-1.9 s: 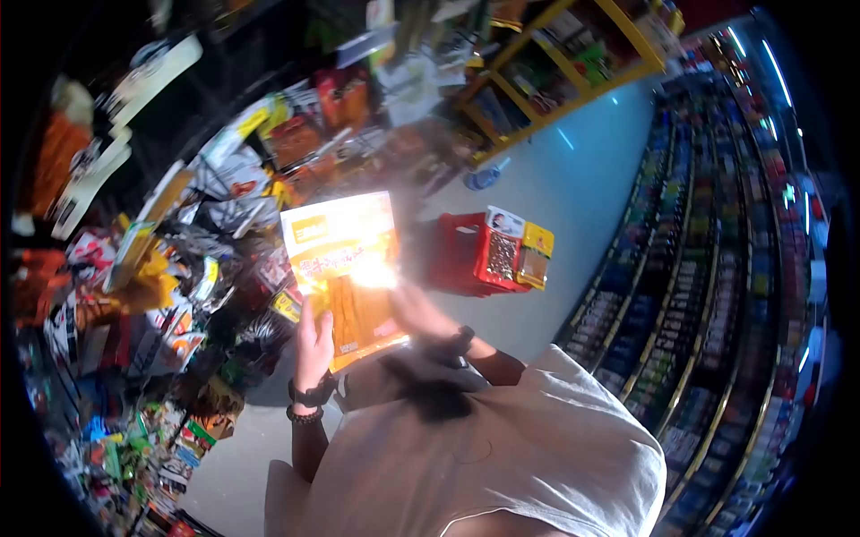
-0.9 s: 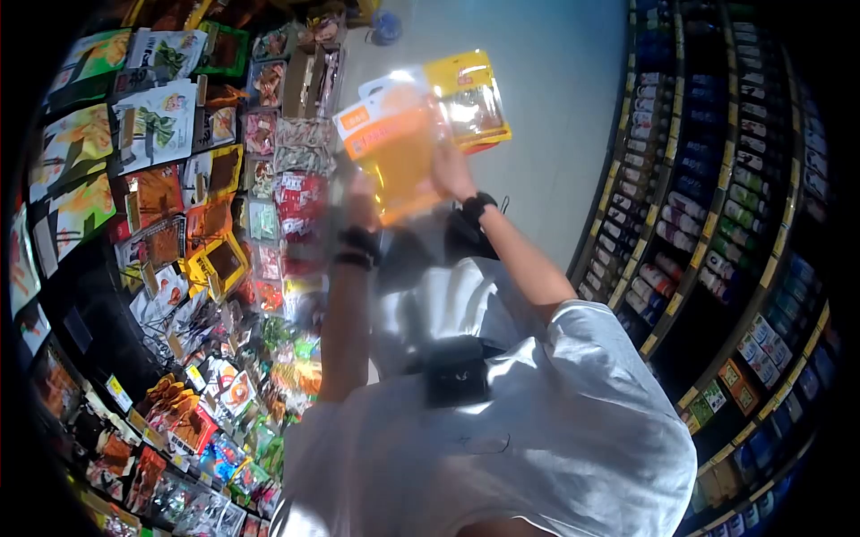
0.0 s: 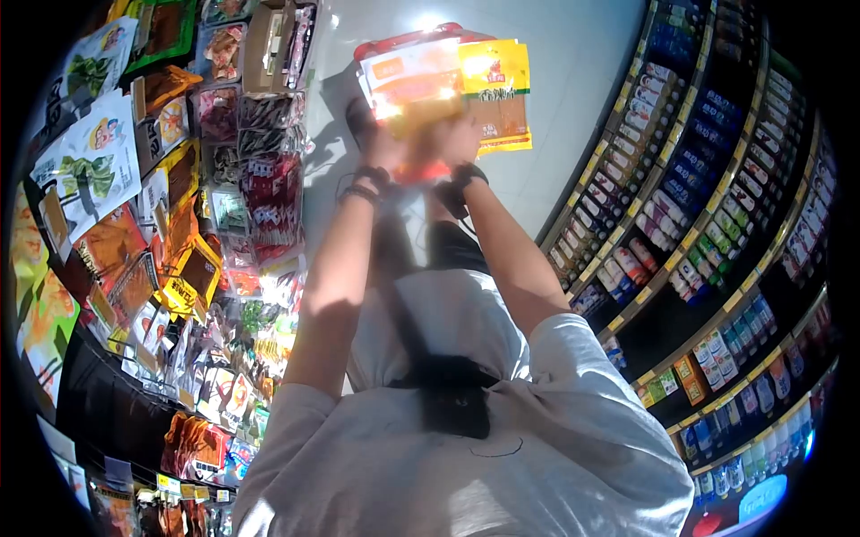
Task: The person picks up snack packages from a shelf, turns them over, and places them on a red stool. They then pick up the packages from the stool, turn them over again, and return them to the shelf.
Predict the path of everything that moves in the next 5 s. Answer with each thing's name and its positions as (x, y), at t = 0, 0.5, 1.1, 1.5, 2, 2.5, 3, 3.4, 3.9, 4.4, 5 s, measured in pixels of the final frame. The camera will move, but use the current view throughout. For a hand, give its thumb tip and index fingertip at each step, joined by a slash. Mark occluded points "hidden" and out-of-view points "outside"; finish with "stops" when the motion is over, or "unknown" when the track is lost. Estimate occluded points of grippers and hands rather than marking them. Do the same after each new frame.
red, white and yellow snack package: hidden hidden hidden (192, 438) (192, 438) (192, 438) (192, 438) (193, 439) (185, 441) (203, 450) (234, 470)
left hand: (411, 136)/(398, 129) (430, 194)/(428, 172) (401, 288)/(397, 278) (387, 351)/(390, 347) (362, 474)/(359, 474) (316, 460)/(314, 459) (251, 452)/(244, 455) (196, 439)/(191, 442) (195, 448)/(188, 445) (206, 448)/(200, 445) (242, 472)/(232, 467)
right hand: (442, 125)/(465, 109) (454, 161)/(453, 151) (537, 209)/(535, 206) (474, 249)/(471, 245) (357, 349)/(355, 340) (303, 382)/(301, 376) (244, 446)/(235, 442) (202, 456)/(171, 440) (184, 454)/(171, 443) (199, 473)/(194, 461) (240, 492)/(229, 479)

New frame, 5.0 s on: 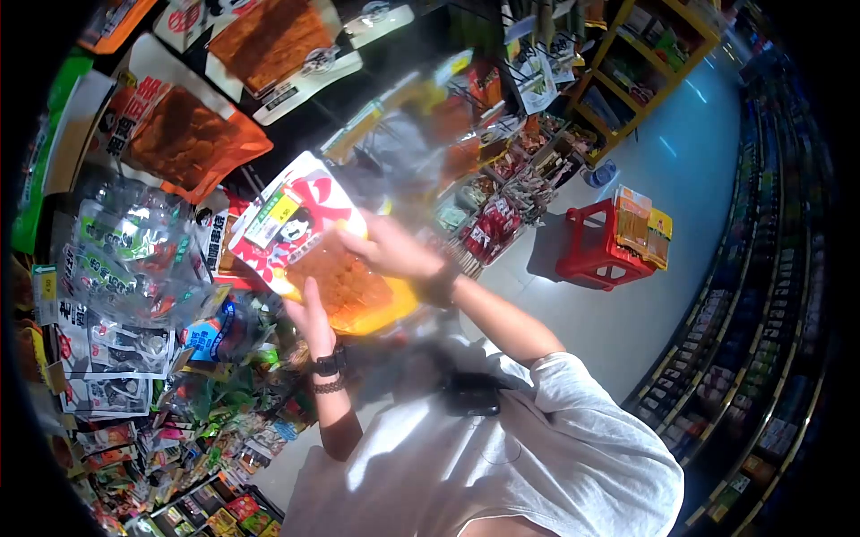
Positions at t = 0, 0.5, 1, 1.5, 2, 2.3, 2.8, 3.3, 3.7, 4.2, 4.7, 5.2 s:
red, white and yellow snack package: (327, 250) (440, 311) (623, 291) (678, 284) (690, 255) (697, 238) (668, 237) (658, 234) (658, 232) (645, 230) (637, 223) (641, 220)
left hand: (305, 279)/(288, 267) (421, 329)/(403, 318) (623, 296)/(613, 276) (689, 275)/(683, 262) (690, 247)/(686, 233) (703, 231)/(696, 221) (668, 231)/(663, 225) (659, 230)/(646, 225) (652, 226)/(647, 219) (634, 220)/(632, 215) (626, 211)/(621, 209) (652, 232)/(651, 210)
right hand: (341, 237)/(345, 221) (475, 297)/(468, 279) (654, 300)/(645, 289) (691, 295)/(684, 295) (709, 256)/(699, 263) (713, 242)/(705, 245) (684, 238)/(677, 241) (673, 230)/(667, 238) (670, 229)/(674, 232) (653, 232)/(661, 225) (654, 228)/(659, 218) (664, 240)/(661, 240)

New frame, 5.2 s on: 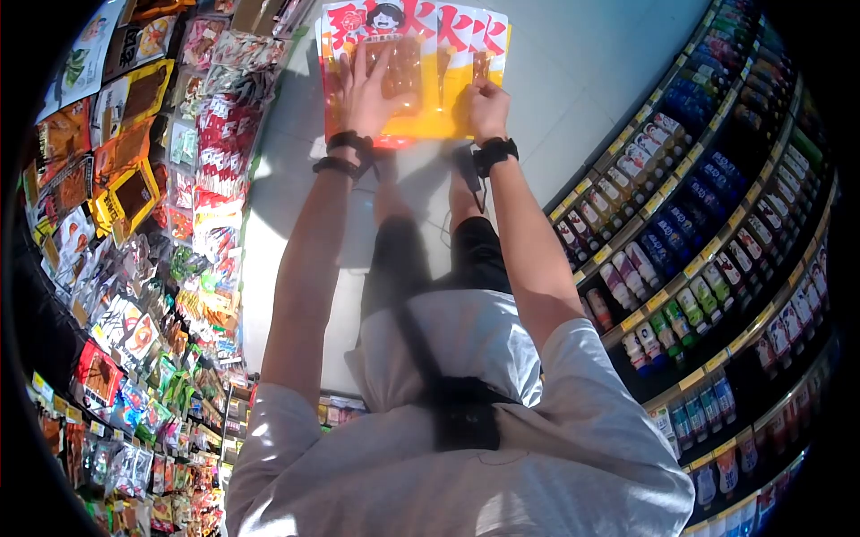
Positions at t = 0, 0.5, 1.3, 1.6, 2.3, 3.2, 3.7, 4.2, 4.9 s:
red, white and yellow snack package: (380, 70) (384, 69) (381, 69) (383, 72) (383, 72) (383, 72) (383, 72) (384, 68) (311, 213)
left hand: (406, 95)/(389, 48) (417, 95)/(397, 51) (411, 108)/(371, 64) (389, 116)/(354, 75) (288, 275)/(289, 268) (319, 237)/(320, 227) (341, 148)/(338, 134) (357, 107)/(354, 104) (307, 237)/(307, 231)
right hand: (469, 87)/(467, 85) (498, 87)/(510, 83) (480, 88)/(500, 79) (497, 109)/(522, 92) (479, 173)/(479, 170) (411, 207)/(417, 198) (438, 140)/(441, 133) (423, 103)/(432, 98) (379, 239)/(373, 236)

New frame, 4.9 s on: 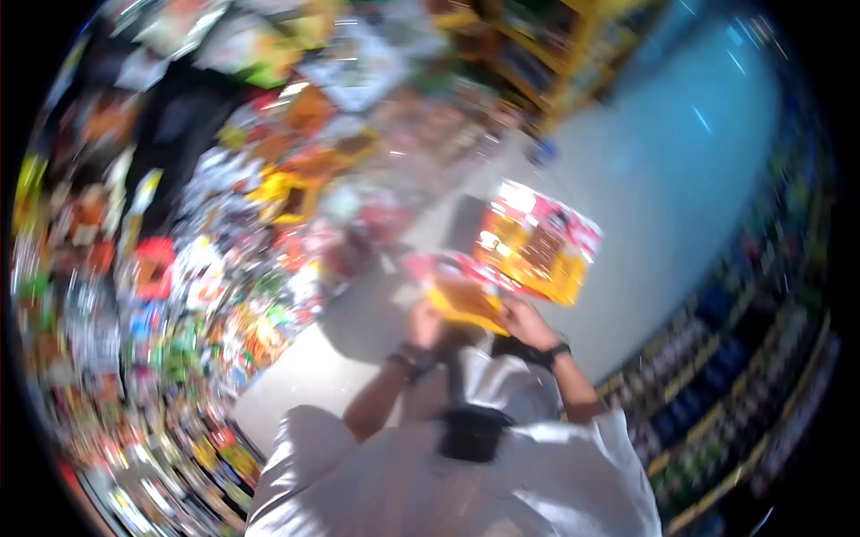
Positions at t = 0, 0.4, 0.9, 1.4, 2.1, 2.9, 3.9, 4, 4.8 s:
red, white and yellow snack package: (458, 293) (413, 343) (336, 408) (270, 393) (190, 316) (156, 271) (155, 268) (156, 268) (162, 231)
left hand: (444, 307)/(445, 304) (367, 377)/(368, 376) (332, 438)/(335, 438) (254, 412)/(260, 408) (162, 326)/(164, 321) (131, 284)/(130, 278) (123, 275)/(126, 271) (122, 275)/(125, 271) (133, 234)/(135, 234)
right hand: (505, 314)/(504, 311) (428, 355)/(433, 344) (312, 416)/(312, 413) (237, 389)/(241, 393) (162, 307)/(165, 307) (130, 268)/(132, 260) (131, 259)/(134, 252) (130, 258)/(135, 251) (127, 228)/(131, 217)

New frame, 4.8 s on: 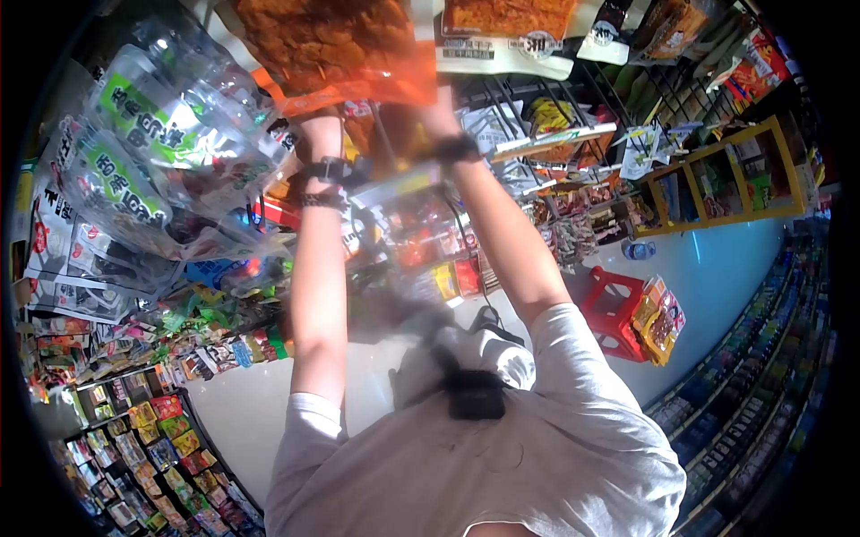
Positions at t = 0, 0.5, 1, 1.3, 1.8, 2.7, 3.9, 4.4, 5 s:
red, white and yellow snack package: (658, 324) (658, 324) (658, 324) (658, 324) (658, 324) (658, 324) (677, 334) (663, 378) (595, 487)
left hand: (322, 95)/(317, 98) (372, 318)/(364, 307) (529, 358)/(529, 351) (592, 372)/(592, 367) (646, 359)/(646, 355) (663, 321)/(661, 319) (667, 335)/(669, 334) (658, 396)/(658, 383) (582, 510)/(577, 506)
right hand: (392, 81)/(401, 70) (507, 266)/(501, 261) (606, 364)/(604, 363) (632, 407)/(629, 402) (638, 408)/(636, 404) (673, 351)/(671, 349) (687, 357)/(688, 357) (678, 381)/(674, 375) (608, 495)/(606, 497)

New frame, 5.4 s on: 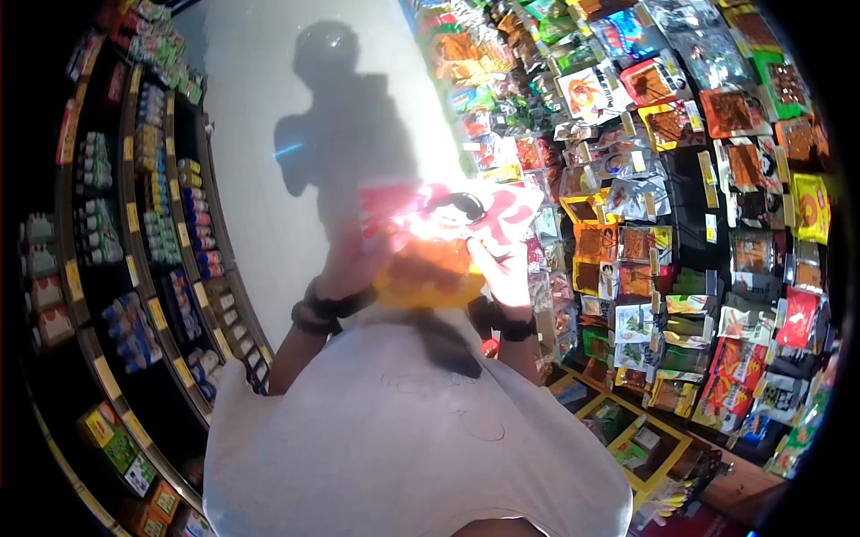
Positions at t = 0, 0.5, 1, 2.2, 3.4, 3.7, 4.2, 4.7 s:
red, white and yellow snack package: (443, 244) (483, 225) (545, 184) (640, 132) (664, 131) stops
left hand: (392, 233)/(398, 221) (456, 202)/(464, 190) (566, 155)/(565, 157) (664, 111)/(663, 113) (682, 111)/(676, 109) (668, 98)/(671, 91) (604, 194)/(603, 196) (518, 351)/(516, 352)
right hand: (471, 241)/(463, 237) (520, 223)/(524, 205) (587, 196)/(583, 185) (683, 137)/(678, 135) (699, 138)/(695, 138) (676, 150)/(686, 164) (534, 289)/(532, 291) (468, 403)/(462, 414)

